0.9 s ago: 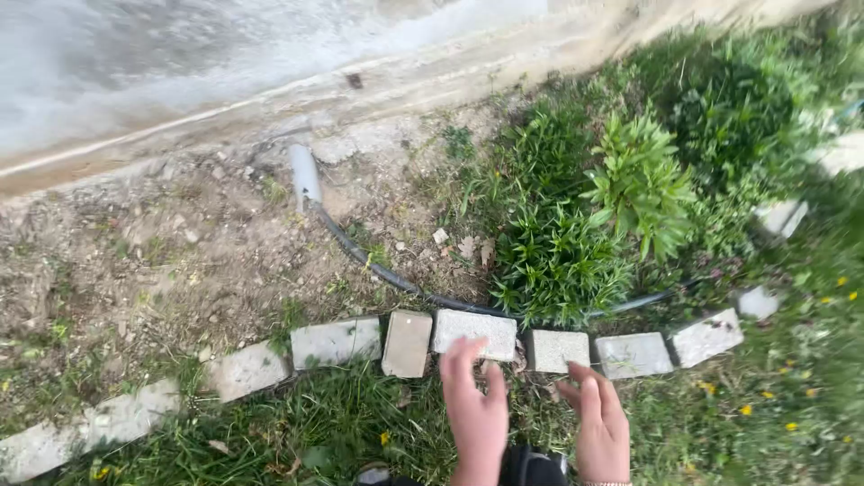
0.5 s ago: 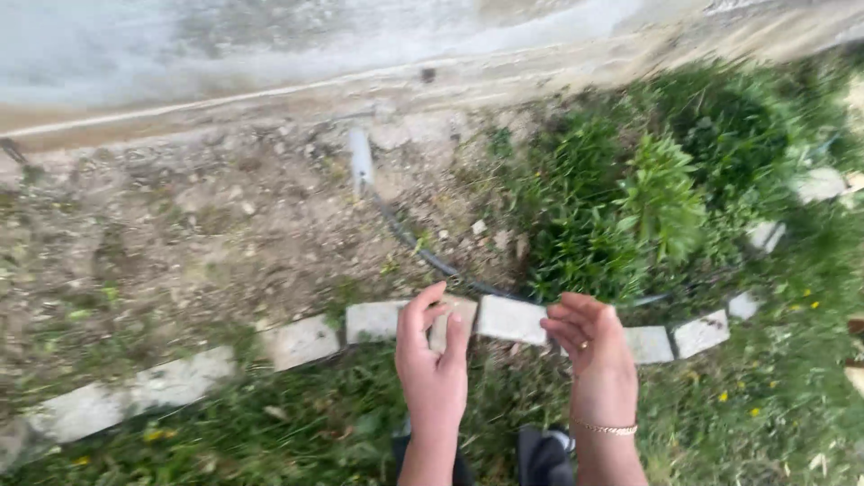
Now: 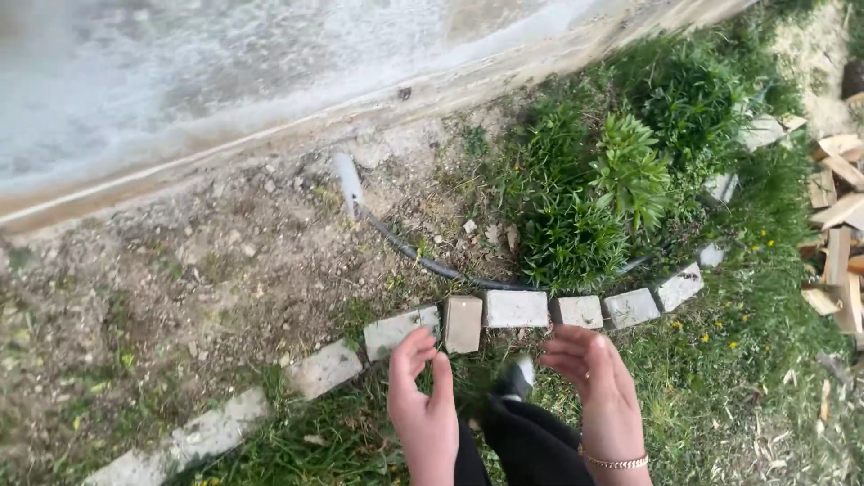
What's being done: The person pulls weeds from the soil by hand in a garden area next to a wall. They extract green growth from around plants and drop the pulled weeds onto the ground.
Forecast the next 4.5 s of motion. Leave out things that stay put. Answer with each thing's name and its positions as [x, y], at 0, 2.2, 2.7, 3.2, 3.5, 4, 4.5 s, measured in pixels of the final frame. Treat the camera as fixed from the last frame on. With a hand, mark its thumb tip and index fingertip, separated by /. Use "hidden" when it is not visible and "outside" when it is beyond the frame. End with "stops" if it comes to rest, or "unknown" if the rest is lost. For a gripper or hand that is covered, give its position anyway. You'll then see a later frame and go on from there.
clump of light green weeds: hidden [423, 198] [569, 248] hidden hidden hidden hidden
small tuft of weeds with dry bits: hidden hidden hidden [462, 173] [462, 173] [448, 160] [449, 174]
left hand: [438, 351]/[428, 332] [429, 220]/[419, 226] [564, 264]/[563, 255] [482, 235]/[485, 229] [458, 199]/[479, 188] [435, 182]/[444, 166] [454, 185]/[440, 196]

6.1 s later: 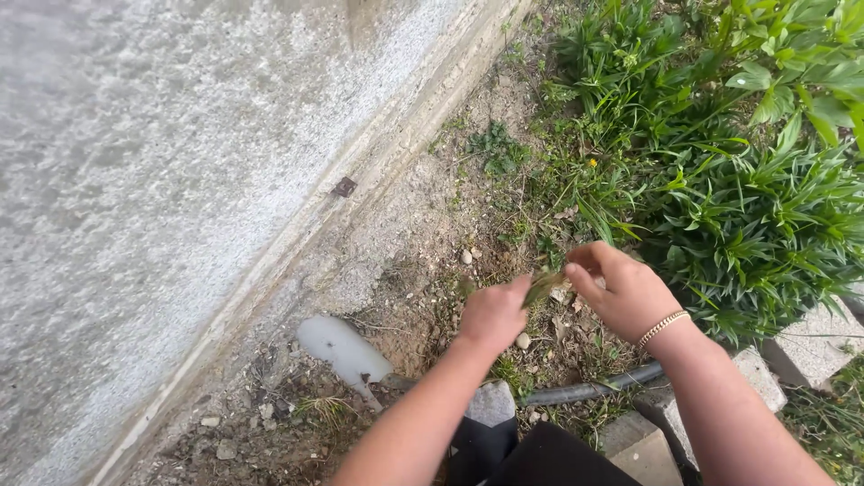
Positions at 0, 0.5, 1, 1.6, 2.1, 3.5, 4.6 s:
dark green leafy rosette plant: [497, 149] [497, 149] [497, 149] [502, 149] [507, 152] [787, 270] outside
small tuft of weeds with dry bits: [543, 286] [801, 260] hidden hidden hidden hidden hidden
thin pale branching stalk: hidden hidden hidden hidden hidden [686, 199] outside
left hand: [519, 298]/[525, 289] [734, 325]/[767, 278] [490, 171]/[486, 146] [509, 184]/[520, 179] [514, 178]/[523, 185] [847, 309]/[808, 322] outside
right hand: [566, 265]/[573, 255] [780, 263]/[742, 261] [832, 466]/[841, 451] [839, 319]/[783, 322] [737, 286]/[695, 293] [808, 297]/[801, 297] outside

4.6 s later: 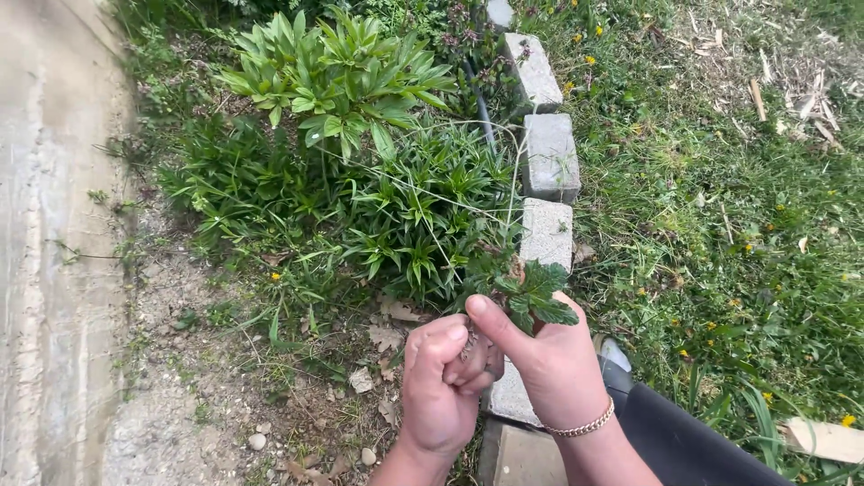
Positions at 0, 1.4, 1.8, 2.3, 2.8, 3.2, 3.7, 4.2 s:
dark green leafy rosette plant: [527, 290] [573, 217] [585, 224] [529, 247] [410, 350] [329, 420] outside outside
thin pale branching stalk: [452, 209] [446, 256] [488, 272] [537, 290] [583, 307] stops
handful of grassy weeds: hidden hidden hidden hidden hidden hidden [240, 341] [181, 374]
left hand: [463, 332]/[449, 374] [484, 354]/[475, 383] [578, 419]/[591, 395] [488, 332]/[491, 305] [290, 452]/[290, 433] [258, 397]/[211, 380] [250, 354]/[266, 365] [182, 368]/[208, 365]
right hand: [474, 301]/[487, 309] [568, 234]/[572, 241] [563, 253]/[568, 235] [518, 291]/[537, 250] [386, 394]/[393, 378] [467, 348]/[488, 315] [488, 363]/[514, 316] [480, 368]/[511, 315]

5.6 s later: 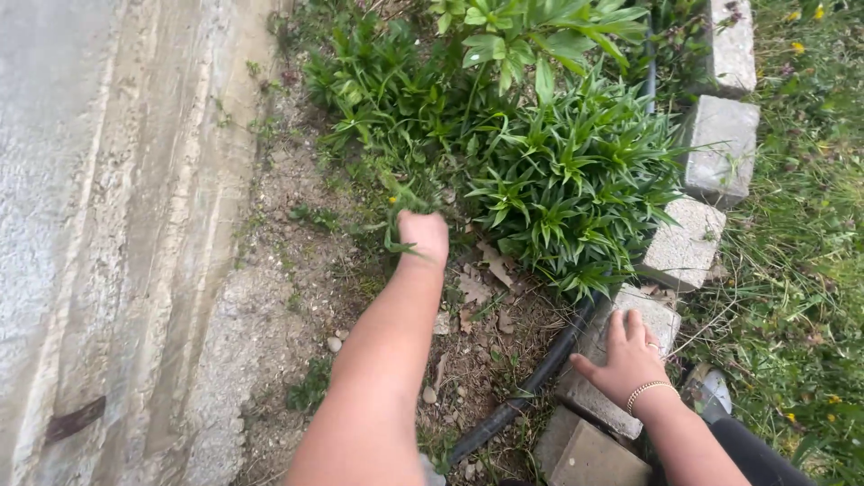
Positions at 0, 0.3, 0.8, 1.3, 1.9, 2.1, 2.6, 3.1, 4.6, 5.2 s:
handful of grassy weeds: [402, 209] [406, 260] [398, 215] [447, 244] [467, 210] [467, 197] [437, 250] [422, 283] [407, 290] [366, 244]
left hand: [425, 245]/[423, 238] [420, 318]/[427, 328] [451, 225]/[449, 223] [473, 273]/[474, 272] [470, 244]/[463, 247] [458, 235]/[445, 233] [469, 298]/[463, 302] [450, 326]/[444, 322] [430, 324]/[429, 314] [386, 283]/[383, 279]
right hand: [570, 356]/[617, 310] [568, 354]/[617, 310] [571, 362]/[614, 316] [568, 361]/[614, 314] [572, 364]/[615, 313] [572, 362]/[616, 314] [520, 308]/[539, 281] [501, 339]/[504, 352] [536, 295]/[524, 272] [512, 297]/[514, 270]

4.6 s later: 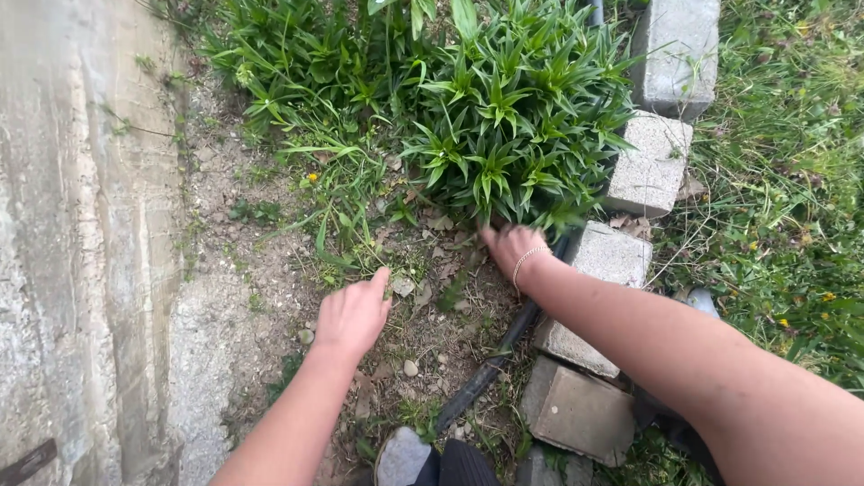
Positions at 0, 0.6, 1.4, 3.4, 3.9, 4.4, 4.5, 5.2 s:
handful of grassy weeds: [354, 274] [312, 233] [413, 312] [389, 255] [396, 317] [365, 307] [358, 305] [306, 288]
small bunch of green grass blades: [452, 292] [452, 292] [452, 292] [452, 292] [437, 329] [555, 233] [669, 224] hidden
left hand: [383, 305]/[383, 294] [340, 269]/[339, 265] [424, 352]/[410, 344] [402, 270]/[404, 280] [414, 331]/[414, 342] [365, 324]/[391, 289] [337, 321]/[367, 272] [317, 287]/[312, 316]
right hand: [503, 251]/[488, 230] [471, 260]/[471, 231] [460, 261]/[469, 247] [623, 227]/[636, 218] [442, 321]/[450, 319] [580, 248]/[585, 249] [693, 218]/[705, 225] [631, 289]/[631, 271]

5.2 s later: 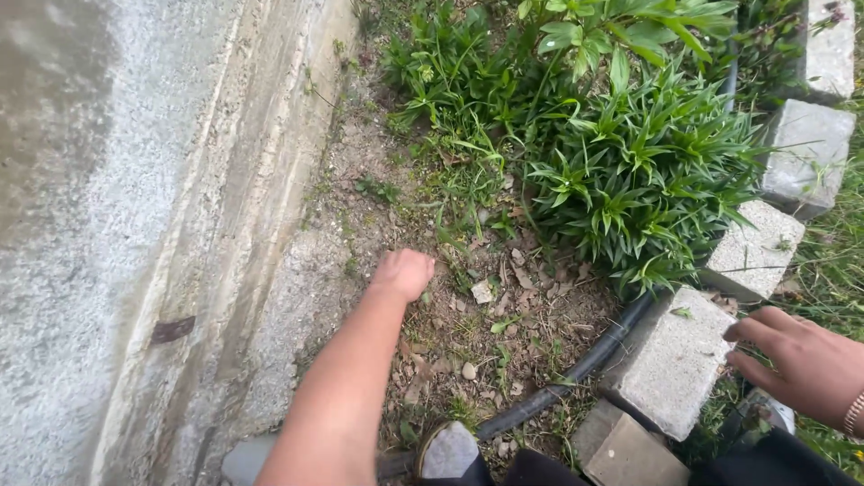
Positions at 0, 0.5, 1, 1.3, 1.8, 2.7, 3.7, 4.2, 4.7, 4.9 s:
handful of grassy weeds: [421, 263] [430, 254] [438, 246] [460, 307] [457, 158] [597, 290] hidden hidden hidden hidden
left hand: [429, 266]/[420, 289] [429, 282]/[452, 249] [442, 257]/[438, 275] [468, 340]/[453, 349] [479, 194]/[494, 153] [577, 322]/[559, 327] [649, 241]/[646, 206] [652, 252]/[648, 227] [859, 290]/[862, 274] [853, 256]/[860, 242]
right hand: [728, 357]/[729, 341] [703, 359]/[707, 345] [693, 364]/[698, 349] [682, 358]/[686, 344] [731, 390]/[726, 367] [667, 353]/[643, 268] [763, 339]/[792, 334] [728, 265]/[729, 301] [681, 256]/[681, 252] [652, 256]/[682, 231]

